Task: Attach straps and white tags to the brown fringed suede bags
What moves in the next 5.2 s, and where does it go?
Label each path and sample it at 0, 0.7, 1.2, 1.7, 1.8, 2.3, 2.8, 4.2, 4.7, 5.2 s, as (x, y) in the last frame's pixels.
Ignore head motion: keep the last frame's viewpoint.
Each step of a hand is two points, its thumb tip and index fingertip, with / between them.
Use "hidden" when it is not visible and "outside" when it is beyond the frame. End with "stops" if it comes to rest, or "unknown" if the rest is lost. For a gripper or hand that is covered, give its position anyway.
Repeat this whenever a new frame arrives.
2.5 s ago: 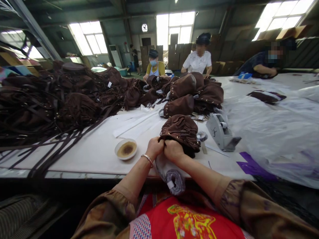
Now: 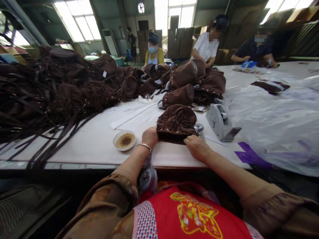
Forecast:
brown fringed suede bag: (177, 123) (179, 122) (178, 123) (178, 121) (177, 122) (177, 121) (177, 121) (183, 121) (181, 119) (183, 122)
left hand: (155, 132)/(157, 132) (156, 126)/(158, 126) (157, 127)/(158, 127) (157, 127)/(158, 128) (157, 127)/(158, 128) (157, 127)/(158, 128) (170, 139)/(173, 139) (186, 147)/(189, 141) (189, 139)/(185, 138) (187, 141)/(188, 140)
right hand: (189, 144)/(186, 146) (187, 141)/(187, 142) (184, 142)/(188, 144) (174, 140)/(173, 138) (170, 139)/(170, 138) (170, 138)/(171, 140) (198, 140)/(195, 138) (201, 141)/(199, 138) (192, 138)/(192, 136) (200, 136)/(200, 139)

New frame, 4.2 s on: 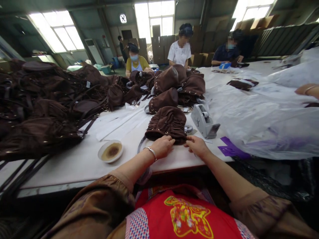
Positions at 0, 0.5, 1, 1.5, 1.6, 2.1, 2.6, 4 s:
brown fringed suede bag: (167, 124) (165, 123) (168, 125) (169, 125) (169, 127) (165, 124) (167, 127) (173, 128)
left hand: (173, 149)/(175, 143) (175, 141)/(172, 140) (173, 143)/(175, 142) (154, 135)/(155, 127) (149, 135)/(151, 132) (155, 139)/(157, 135) (171, 140)/(175, 144) (179, 141)/(180, 147)
right hand: (187, 142)/(185, 139) (177, 140)/(177, 138) (184, 137)/(185, 139) (181, 139)/(180, 136) (184, 136)/(183, 136) (167, 129)/(168, 127) (174, 152)/(169, 151) (173, 148)/(176, 151)

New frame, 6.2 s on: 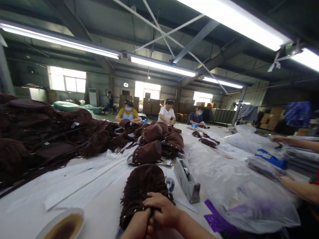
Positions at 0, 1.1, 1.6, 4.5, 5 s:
white tissue paper piece: hidden hidden hidden (197, 221) (175, 225)
right hand: (153, 210)/(141, 206) (156, 218)/(148, 212) (156, 228)/outside (213, 226)/(203, 214) (184, 200)/(178, 211)

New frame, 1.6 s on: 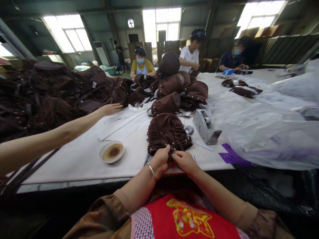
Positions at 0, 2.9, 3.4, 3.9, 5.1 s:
white tissue paper piece: hidden (209, 154) (187, 155) (185, 153) (176, 158)
left hand: (169, 145)/(174, 150) (174, 142)/(175, 147) (176, 150)/(172, 151) (177, 147)/(172, 150) (169, 156)/(168, 158)
right hand: (171, 155)/(173, 162) (225, 159)/(216, 150) (198, 140)/(191, 147) (198, 151)/(189, 148) unknown

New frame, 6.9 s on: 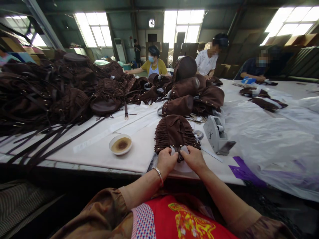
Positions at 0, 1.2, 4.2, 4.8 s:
white tissue paper piece: (180, 159) (180, 159) (172, 156) (170, 153)
right hand: (182, 150)/(184, 155) (178, 149)/(179, 151) (218, 154)/(219, 158) (171, 149)/(175, 154)

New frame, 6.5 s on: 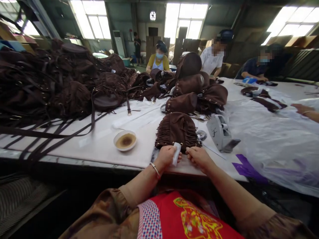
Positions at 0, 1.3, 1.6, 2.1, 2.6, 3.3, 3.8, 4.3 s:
left hand: (178, 146)/(180, 152) (182, 160)/(183, 161) (181, 155)/(181, 162) (178, 154)/(178, 161) (179, 154)/(178, 161) (175, 156)/(177, 160) (175, 157)/(175, 156) (173, 153)/(177, 156)
right hand: (185, 148)/(186, 154) (176, 152)/(178, 154) (177, 152)/(180, 157) (232, 133)/(232, 136) unknown

